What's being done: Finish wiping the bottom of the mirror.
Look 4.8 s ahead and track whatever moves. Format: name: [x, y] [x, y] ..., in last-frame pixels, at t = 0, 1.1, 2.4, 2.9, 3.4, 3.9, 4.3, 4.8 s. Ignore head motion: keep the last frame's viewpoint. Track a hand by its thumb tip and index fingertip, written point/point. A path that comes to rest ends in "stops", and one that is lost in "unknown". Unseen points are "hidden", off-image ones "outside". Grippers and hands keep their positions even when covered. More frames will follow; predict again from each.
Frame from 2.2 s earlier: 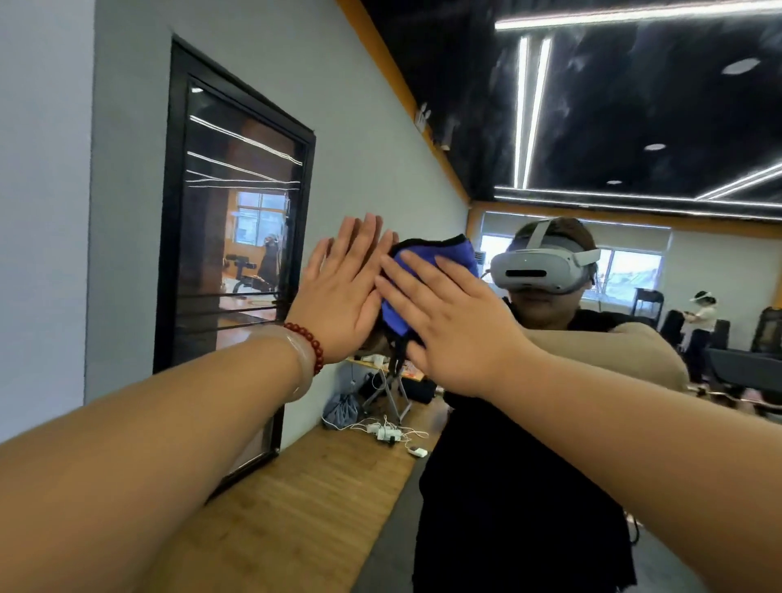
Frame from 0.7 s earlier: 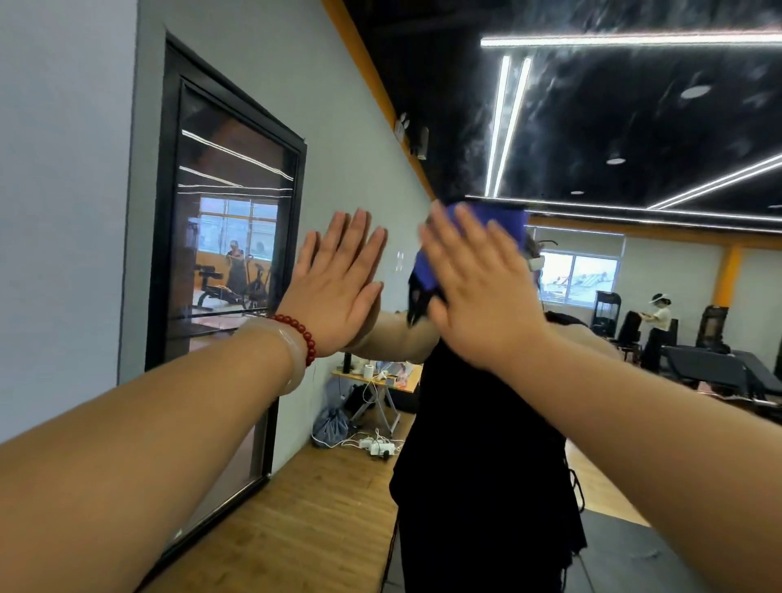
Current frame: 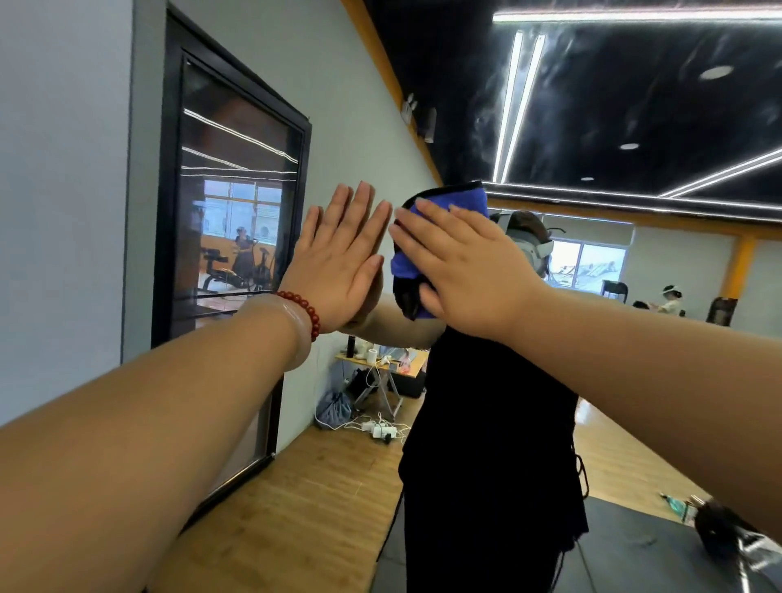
blue cleaning cloth with black trim: [439, 245] [352, 242] [281, 212] [285, 202] [238, 163] [157, 157] [147, 202] [149, 232]
left hand: [376, 252]/[378, 195] [298, 232]/[290, 181] [225, 231]/[220, 180] [255, 213]/[275, 176] [250, 181]/[251, 131] [183, 155]/[157, 119] [176, 199]/[157, 164] [180, 226]/[155, 192]
right hand: [417, 278]/[407, 229] [323, 297]/[304, 233] [249, 256]/[242, 186] [271, 197]/[304, 118] [265, 176]/[277, 106] [246, 203]/[256, 142] [245, 206]/[255, 143] [234, 265]/[242, 212]

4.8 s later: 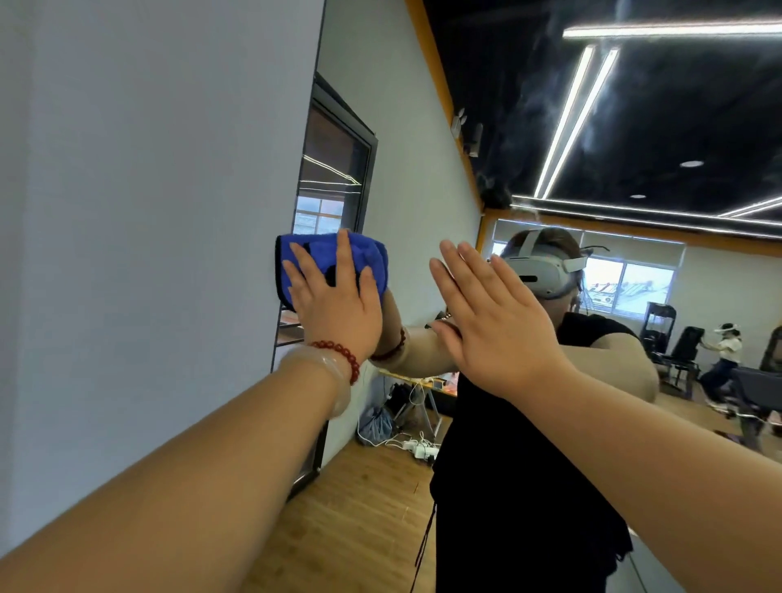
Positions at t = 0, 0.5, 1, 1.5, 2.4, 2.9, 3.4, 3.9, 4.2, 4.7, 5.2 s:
blue cleaning cloth with black trim: [331, 271] [357, 308] [396, 333] [475, 325] [578, 292] [642, 313] [731, 334] outside outside outside outside
left hand: [365, 266]/[339, 228] [391, 304]/[365, 266] [436, 353]/[424, 302] [511, 362]/[515, 303] [628, 323]/[612, 267] [706, 334]/[672, 278] outside/[766, 294] outside outside outside outside
right hand: [434, 315]/[440, 255] [433, 317]/[441, 256] [446, 315]/[450, 263] [587, 339]/[607, 278] [655, 412]/[734, 343] outside outside outside outside outside outside

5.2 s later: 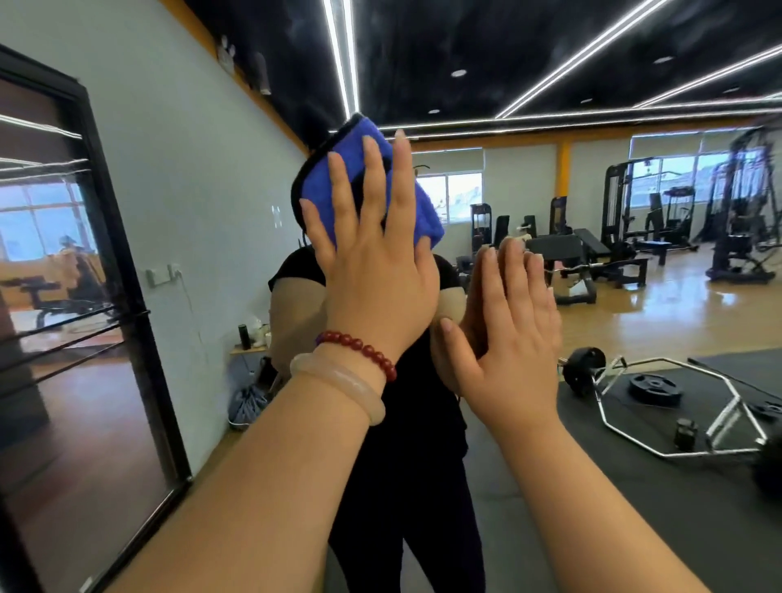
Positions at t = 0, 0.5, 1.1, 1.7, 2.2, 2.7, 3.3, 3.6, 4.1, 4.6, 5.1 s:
blue cleaning cloth with black trim: [365, 190] [475, 237] [570, 229] [609, 220] [645, 245] [626, 212] [674, 188] [747, 219] outside outside outside
left hand: [414, 232]/[385, 138] [529, 268]/[511, 199] [599, 255]/[589, 171] [642, 234]/[623, 166] [674, 276]/[678, 211] [656, 240]/[654, 180] [708, 208]/[690, 144] outside/[770, 174] outside outside outside
right hand: [448, 311]/[500, 245] [546, 268]/[634, 197] [617, 296]/[649, 224] [687, 276]/[765, 195] [669, 281]/[746, 204] [670, 282]/[745, 205] outside outside outside outside outside

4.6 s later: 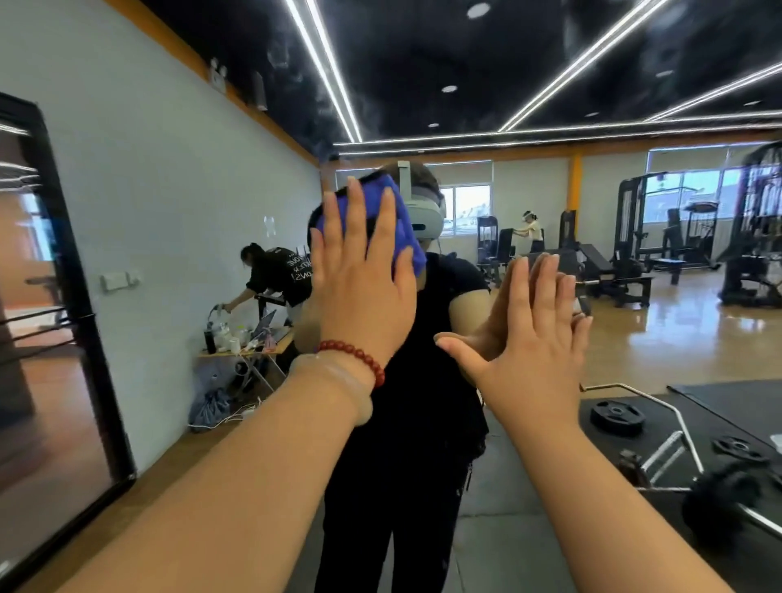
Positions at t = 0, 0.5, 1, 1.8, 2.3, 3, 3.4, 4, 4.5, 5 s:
blue cleaning cloth with black trim: [368, 230] [395, 218] [426, 253] [457, 243] [523, 245] [606, 271] [622, 271] [658, 287] [759, 265] [755, 280]
left hand: [401, 244]/[378, 178] [433, 236]/[418, 171] [459, 286]/[464, 226] [492, 263]/[467, 201] [555, 265]/[526, 204] [611, 285]/[622, 218] [595, 291]/[585, 229] [601, 289]/[568, 233] [626, 285]/[583, 237] [636, 319]/[615, 262]
right hand: [441, 332]/[532, 255] [448, 334]/[529, 260] [449, 335]/[527, 261] [553, 323]/[647, 243] [601, 337]/[681, 248] [613, 335]/[633, 272] [622, 314]/[626, 284] [618, 339]/[639, 276] [714, 286]/[752, 229] [695, 288]/[746, 232]

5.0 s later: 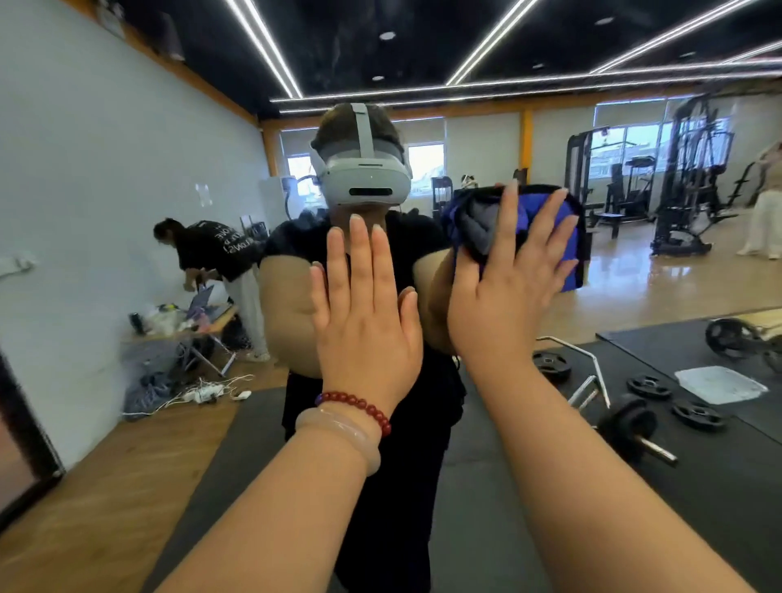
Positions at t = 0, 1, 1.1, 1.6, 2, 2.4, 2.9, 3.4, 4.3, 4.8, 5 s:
blue cleaning cloth with black trim: [518, 238] [545, 289] [549, 316] [629, 294] [689, 272] [719, 247] [718, 280] outside [772, 213] outside [733, 228]
left hand: [405, 287]/[367, 225] [416, 301]/[385, 231] [447, 312]/[436, 240] [545, 317]/[523, 255] [571, 298]/[550, 238] [588, 297]/[573, 233] [613, 291]/[599, 227] [632, 278]/[628, 210] [636, 277]/[628, 213] [637, 279]/[627, 215] [637, 285]/[626, 218]
right hand: [466, 250]/[509, 184] [492, 284]/[555, 239] [495, 318]/[553, 271] [568, 300]/[626, 247] [625, 278]/[690, 226] [663, 240]/[733, 195] [655, 291]/[709, 236] [733, 253]/outside [717, 234]/[770, 170] [772, 193]/outside [679, 248]/[730, 182]

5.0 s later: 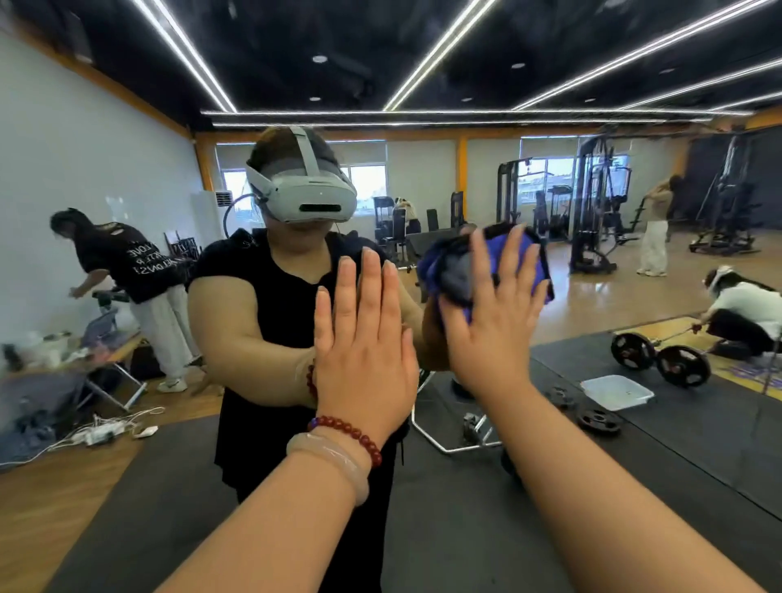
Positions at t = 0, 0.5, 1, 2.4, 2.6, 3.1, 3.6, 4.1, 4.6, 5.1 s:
blue cleaning cloth with black trim: [484, 271] [460, 305] [483, 330] [654, 294] [662, 293] [694, 286] [674, 306] [665, 317] [619, 366] [628, 377]
left hand: [402, 327]/[381, 261] [399, 329]/[378, 262] [423, 338]/[413, 265] [541, 315]/[541, 253] [565, 326]/[561, 268] [566, 328]/[563, 269] [562, 331]/[562, 275] [559, 335]/[562, 280] [542, 387]/[546, 333] [543, 387]/[545, 336]
right hand: [442, 289]/[478, 227] [416, 328]/[445, 267] [438, 354]/[467, 292] [622, 283]/[665, 260] [627, 290]/[669, 259] [666, 275]/[704, 252] [647, 301]/[683, 271] [640, 306]/[676, 284] [584, 365]/[623, 331] [599, 371]/[642, 347]

